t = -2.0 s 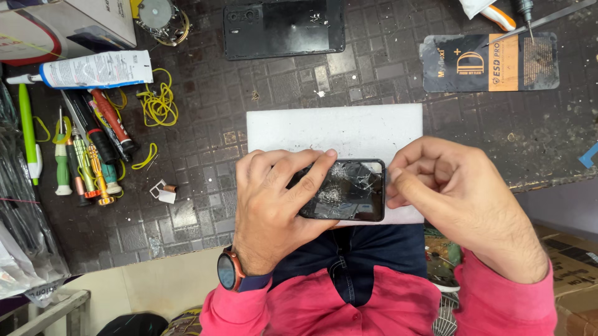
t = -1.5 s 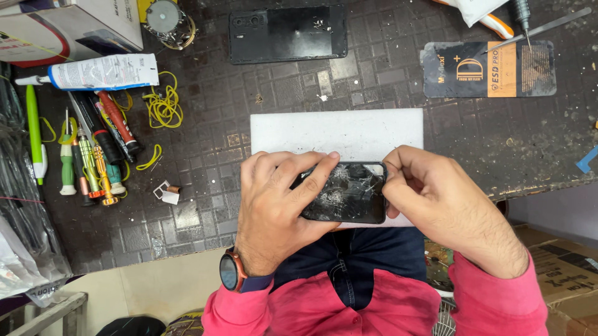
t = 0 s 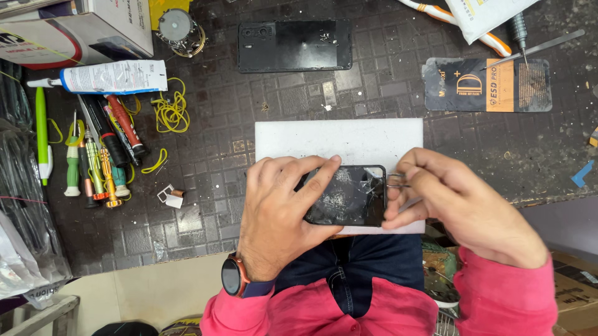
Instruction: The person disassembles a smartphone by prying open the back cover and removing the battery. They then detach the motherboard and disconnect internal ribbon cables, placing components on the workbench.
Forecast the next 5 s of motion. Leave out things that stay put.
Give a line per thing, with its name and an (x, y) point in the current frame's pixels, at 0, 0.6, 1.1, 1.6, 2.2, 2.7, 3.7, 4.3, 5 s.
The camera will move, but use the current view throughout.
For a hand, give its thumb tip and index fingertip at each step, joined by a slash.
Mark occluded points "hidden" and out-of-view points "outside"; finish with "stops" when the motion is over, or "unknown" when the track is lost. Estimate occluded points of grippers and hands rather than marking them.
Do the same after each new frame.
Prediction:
smartphone with cracked screen: (329, 194) (330, 197) (331, 199) (329, 199) (370, 160) (369, 173) (357, 183) stops
small SIM card tray: (397, 180) (361, 116) (330, 63) stops
left hand: (339, 225)/(336, 160) (341, 221)/(336, 162) (348, 225)/(335, 163) (349, 222)/(330, 165) (342, 207)/(289, 153) (352, 148)/(291, 95) (337, 139)/(310, 147) (342, 141)/(310, 146) (352, 147)/(312, 150)
right hand: (412, 173)/(396, 180) (395, 117)/(396, 125) (366, 15)/(370, 32) (363, 196)/(359, 180) (392, 200)/(410, 188) (389, 206)/(405, 193) (419, 210)/(432, 206) (419, 207)/(430, 200) (410, 217)/(416, 200)

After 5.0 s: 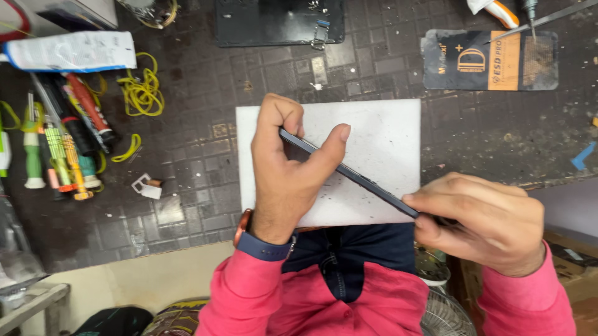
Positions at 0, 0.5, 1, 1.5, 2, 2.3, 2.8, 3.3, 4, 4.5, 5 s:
smartphone with cracked screen: (349, 175) (352, 173) (352, 176) (359, 184) (326, 149) (324, 151) (323, 153) stops
left hand: (344, 133)/(299, 136) (361, 145)/(300, 137) (364, 153)/(300, 138) (364, 159)/(309, 142) (340, 127)/(280, 76) (328, 129)/(283, 74) (326, 132)/(283, 80) (329, 138)/(284, 81) stops
right hand: (406, 210)/(414, 191) (419, 212)/(410, 191) (426, 216)/(413, 203) (395, 239)/(397, 187) (354, 214)/(368, 186) (360, 217)/(366, 194) (359, 217)/(365, 201) (356, 218)/(367, 206) (361, 219)/(375, 212) (366, 225)/(365, 207) (365, 228)/(357, 198)

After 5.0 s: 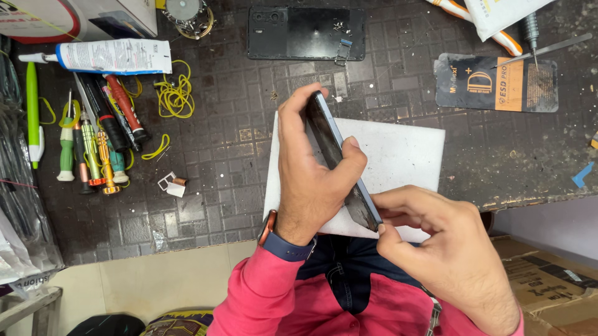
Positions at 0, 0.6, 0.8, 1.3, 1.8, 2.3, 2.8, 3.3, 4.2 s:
smartphone with cracked screen: (342, 161) (342, 160) (341, 160) (343, 160) (341, 167) (385, 177) (387, 181) (386, 181) (384, 177)
left hand: (348, 145)/(315, 93) (348, 144)/(316, 94) (348, 144)/(315, 95) (348, 144)/(315, 95) (351, 137)/(309, 100) (350, 135)/(327, 153) (353, 143)/(333, 156) stops
right hand: (380, 229)/(373, 201) (377, 211)/(375, 196) (372, 210)/(370, 191) (380, 235)/(370, 204) (381, 241)/(376, 204) (464, 200)/(459, 180) (470, 211)/(455, 192) (438, 204)/(441, 191) (407, 189)/(408, 177)

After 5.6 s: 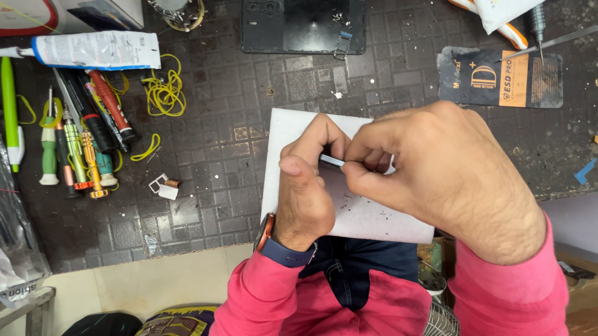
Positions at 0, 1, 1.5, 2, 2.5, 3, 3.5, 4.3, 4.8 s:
smartphone with cracked screen: (374, 175) hidden hidden (378, 167) (388, 149) (426, 174) (388, 185) (420, 170) (415, 168)
left hand: (285, 173)/(332, 161) (286, 188)/(329, 155) (284, 187)/(330, 151) (263, 175)/(336, 136) (247, 170)/(309, 113) (281, 169)/(307, 135) (433, 226)/(398, 124) (412, 211)/(406, 121) (411, 207)/(397, 120)
right hand: (352, 168)/(358, 164) (335, 156)/(361, 158) (330, 155)/(372, 161) (351, 181)/(369, 144) (400, 183)/(444, 179) (400, 189)/(443, 196) (375, 195)/(412, 191) (443, 212)/(481, 198) (453, 214)/(470, 206)

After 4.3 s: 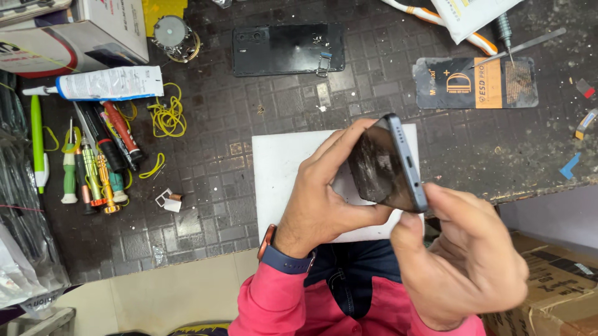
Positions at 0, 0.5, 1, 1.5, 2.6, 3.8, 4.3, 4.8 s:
smartphone with cracked screen: (387, 164) (383, 163) (389, 167) (389, 171) (401, 212) (400, 233) (388, 220) (394, 219)
left hand: (389, 204)/(371, 122) (389, 201)/(363, 122) (391, 201)/(368, 121) (394, 202)/(373, 128) (406, 225)/(402, 167) (409, 229)/(408, 187) (398, 229)/(400, 183) (399, 228)/(391, 174)
right hand: (409, 200)/(439, 184) (415, 200)/(431, 192) (422, 210)/(440, 203) (429, 217)/(450, 172) (429, 252)/(441, 251) (427, 249)/(438, 242) (409, 249)/(428, 246) (386, 231)/(407, 190)

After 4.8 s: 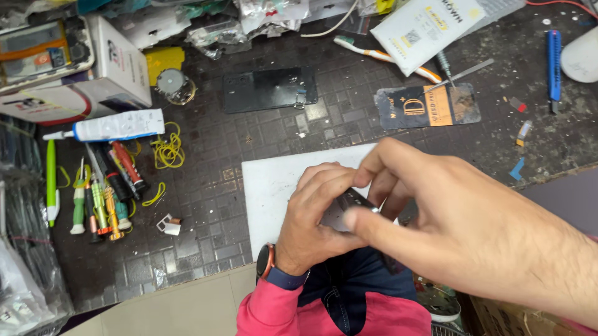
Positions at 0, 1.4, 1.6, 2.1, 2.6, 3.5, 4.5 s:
smartphone with cracked screen: (363, 217) (332, 185) (336, 185) (343, 187) (343, 187) (337, 183) (335, 181)
left hand: (373, 229)/(357, 179) (273, 159)/(282, 147) (271, 159)/(292, 152) (281, 158)/(299, 163) (281, 158)/(299, 164) stops
right hand: (350, 220)/(369, 190) (373, 202)/(375, 183) (390, 208)/(390, 190) (406, 201)/(398, 188) (402, 203)/(392, 188) (346, 191)/(340, 176) (318, 177)/(323, 174)

